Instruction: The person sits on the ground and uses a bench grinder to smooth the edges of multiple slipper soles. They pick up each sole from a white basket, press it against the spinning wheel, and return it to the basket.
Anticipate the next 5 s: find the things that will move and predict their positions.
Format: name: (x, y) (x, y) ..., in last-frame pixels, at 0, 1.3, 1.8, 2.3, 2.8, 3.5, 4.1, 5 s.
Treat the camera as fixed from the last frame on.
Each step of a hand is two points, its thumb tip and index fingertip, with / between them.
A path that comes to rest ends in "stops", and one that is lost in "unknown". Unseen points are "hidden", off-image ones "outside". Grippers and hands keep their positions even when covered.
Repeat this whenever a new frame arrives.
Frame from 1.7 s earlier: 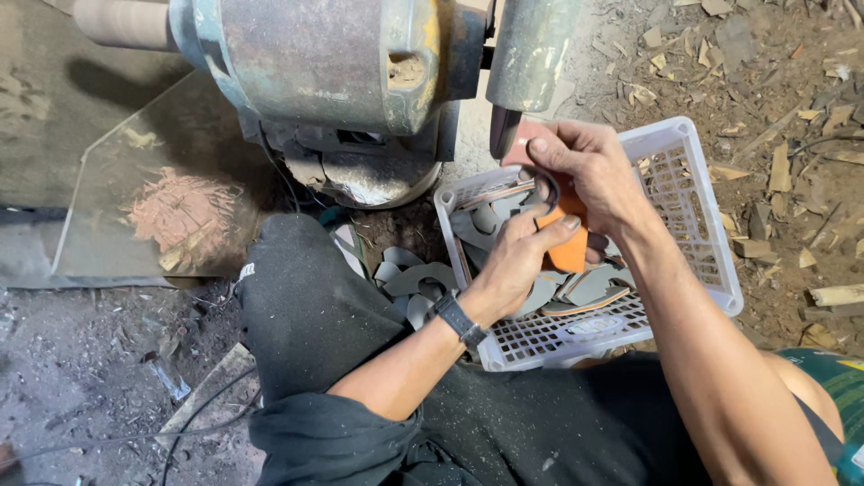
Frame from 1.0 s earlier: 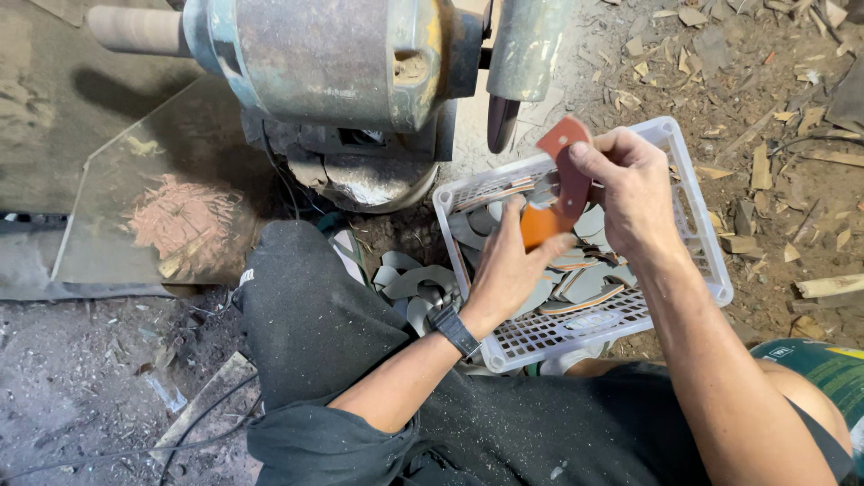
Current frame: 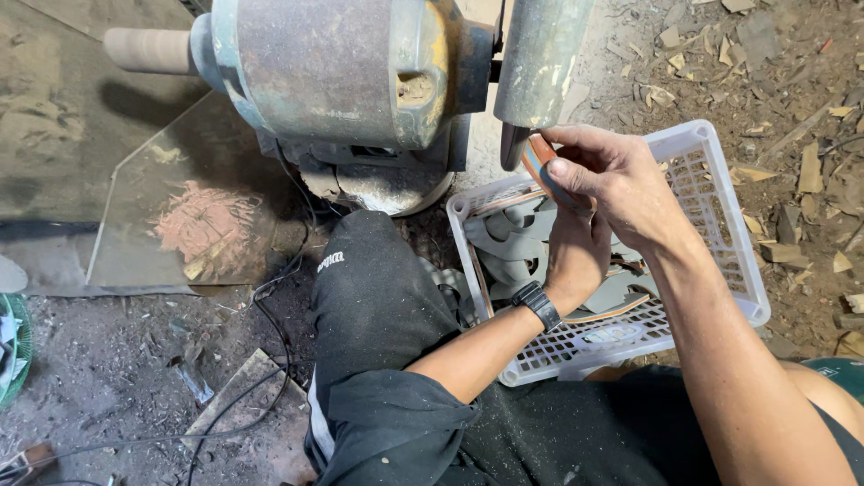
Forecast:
orange and red curved sole piece stack: (551, 175) (586, 177) (580, 183) (589, 181) (602, 175) (617, 175) (620, 171) (627, 165)
left hand: (604, 211)/(598, 192) (641, 219)/(632, 229) (635, 231)/(622, 240) (634, 227)/(624, 246) (635, 218)/(625, 233) (645, 211)/(645, 230) (638, 198)/(635, 218) (643, 191)/(628, 217)
right hand: (550, 167)/(541, 135) (585, 149)/(575, 126) (578, 150)/(569, 130) (587, 141)/(579, 126) (602, 133)/(598, 120) (620, 121)/(618, 111) (629, 111)/(631, 107) (644, 104)/(650, 107)

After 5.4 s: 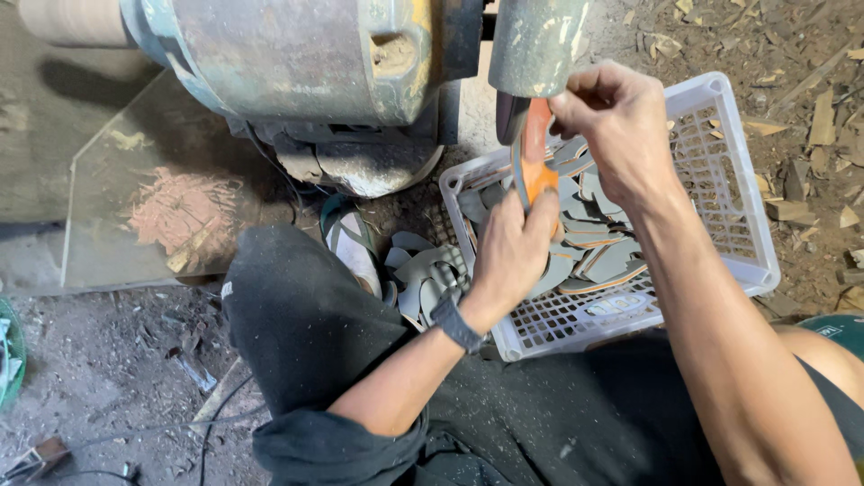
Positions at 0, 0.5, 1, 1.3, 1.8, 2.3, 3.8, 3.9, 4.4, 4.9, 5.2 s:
orange and red curved sole piece stack: (535, 155) (670, 181) (580, 232) (519, 296) (520, 308) (530, 289) (470, 285) stops
grey curved sole piece stack: hidden hidden hidden hidden hidden hidden (616, 227) (619, 224) (581, 233) (599, 207) (587, 196)
left hand: (552, 197)/(546, 217) (613, 253)/(600, 198) (570, 249)/(557, 234) (513, 302)/(511, 290) (509, 257)/(512, 250) (510, 233)/(512, 225) (526, 272)/(523, 257) (530, 275)/(524, 260) (567, 229)/(579, 235) (597, 229)/(599, 202) (603, 220)/(611, 222)
right hand: (553, 96)/(558, 94) (702, 138)/(685, 123) (619, 249)/(612, 211) (544, 330)/(537, 307) (535, 313)/(523, 313) (560, 309)/(530, 286) (625, 223)/(613, 193) (628, 222)/(615, 200) (578, 281)/(593, 244) (618, 183)/(607, 176) (602, 163)/(594, 159)

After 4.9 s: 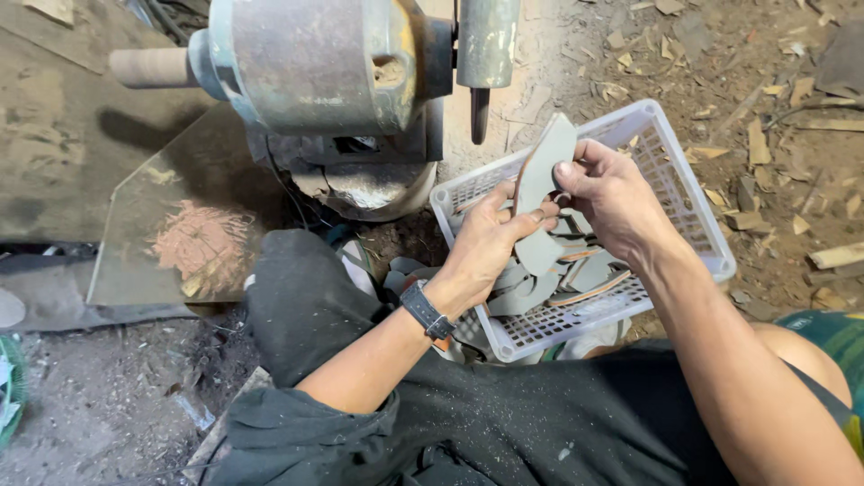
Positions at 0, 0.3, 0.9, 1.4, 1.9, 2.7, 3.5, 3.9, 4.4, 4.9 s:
grey curved sole piece stack: (540, 193) (528, 183) (513, 187) (516, 188) (519, 180) (514, 183) (525, 194) (514, 184) (514, 182) (526, 196)
left hand: (539, 215)/(541, 189) (547, 208)/(560, 213) (532, 201)/(546, 201) (535, 199)/(551, 200) (534, 183)/(548, 185) (532, 194)/(548, 195) (546, 222)/(550, 227) (533, 200)/(549, 203) (530, 189)/(546, 192) (535, 228)/(527, 238)
right hand: (558, 166)/(549, 162) (539, 146)/(532, 145) (510, 135)/(502, 141) (511, 134)/(507, 143) (514, 122)/(506, 122) (509, 127)/(503, 137) (532, 151)/(521, 165) (517, 136)/(507, 141) (513, 126)/(504, 136) (542, 155)/(527, 173)

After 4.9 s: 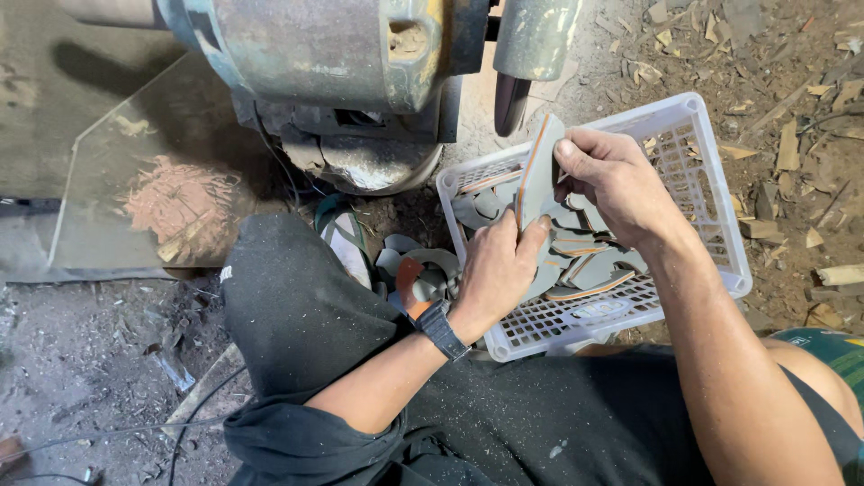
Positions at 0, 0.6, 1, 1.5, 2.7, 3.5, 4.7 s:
grey curved sole piece stack: (537, 186) (554, 180) (544, 167) (541, 161) (537, 171) (539, 165) (546, 183)
left hand: (543, 221)/(532, 229) (512, 188)/(553, 201) (527, 198)/(546, 195) (526, 186)/(542, 178) (523, 206)/(538, 202) (527, 204)/(539, 201) (540, 231)/(536, 217)
right hand: (561, 144)/(542, 161) (565, 139)/(555, 132) (541, 120)/(531, 115) (534, 109)/(527, 105) (532, 128)/(521, 126) (538, 120)/(526, 115) (560, 126)/(541, 145)

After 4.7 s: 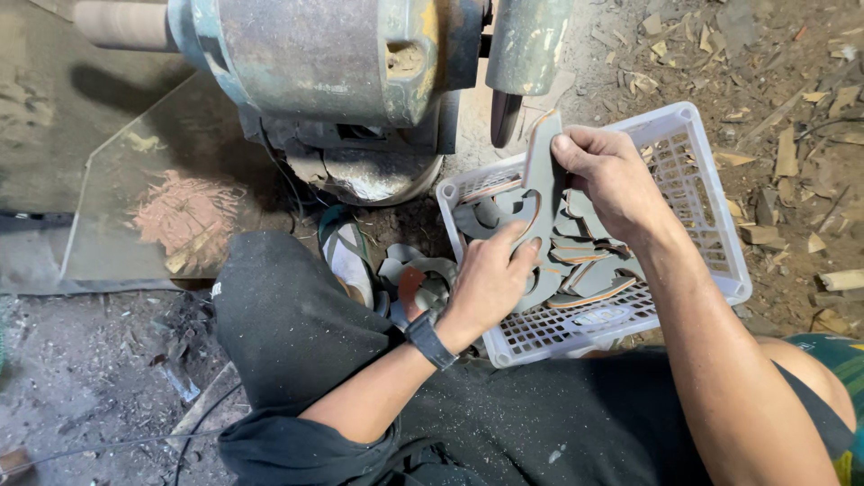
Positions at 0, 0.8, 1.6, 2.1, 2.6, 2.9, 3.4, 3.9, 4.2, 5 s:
grey curved sole piece stack: (543, 193) (575, 165) (576, 162) (576, 159) (579, 156) (573, 168) (542, 163) (541, 159) (551, 162) (574, 183)
left hand: (537, 240)/(534, 227) (608, 207)/(617, 206) (611, 202)/(618, 202) (615, 196)/(620, 196) (615, 190)/(617, 196) (587, 212)/(596, 209) (529, 211)/(536, 196) (526, 203)/(528, 189) (529, 221)/(522, 200) (580, 221)/(586, 229)
right hand: (555, 138)/(537, 156) (536, 128)/(536, 147) (530, 126)/(535, 143) (531, 125)/(530, 135) (537, 117)/(534, 126) (540, 115)/(525, 117) (533, 102)/(521, 105) (537, 91)/(528, 104) (573, 131)/(561, 123) (551, 137)/(544, 137)

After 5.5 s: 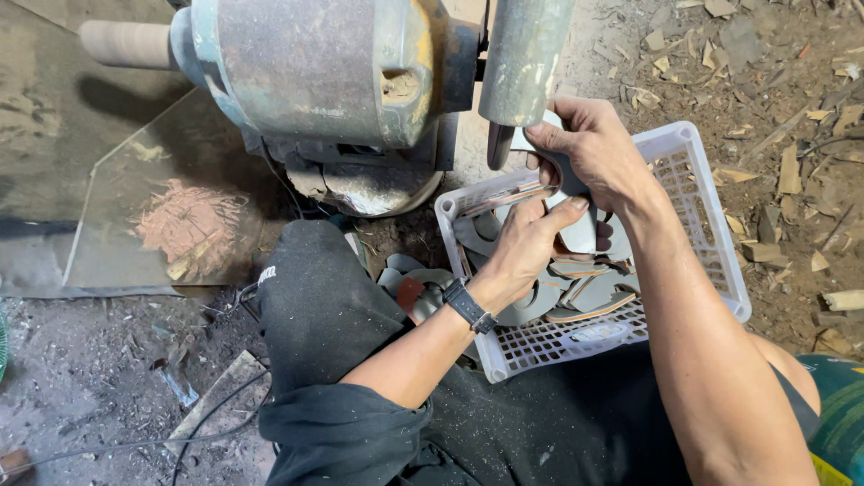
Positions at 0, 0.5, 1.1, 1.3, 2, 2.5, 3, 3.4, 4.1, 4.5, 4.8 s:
left hand: (578, 203)/(591, 207) (580, 200)/(591, 193) (577, 205)/(588, 205) (570, 228)/(567, 230) (566, 226)/(555, 220) (627, 183)/(631, 184) (627, 184)/(624, 195) (628, 185)/(640, 181) (614, 205)/(619, 211) (612, 213)/(631, 224) (601, 219)/(621, 234)
right hand: (527, 126)/(519, 132) (525, 128)/(517, 128) (524, 132)/(516, 136) (541, 151)/(531, 157) (574, 131)/(564, 131) (531, 134)/(545, 146) (539, 143)/(533, 127) (548, 141)/(537, 121) (546, 138)/(537, 125) (534, 130)/(533, 133) (532, 124)/(532, 134)

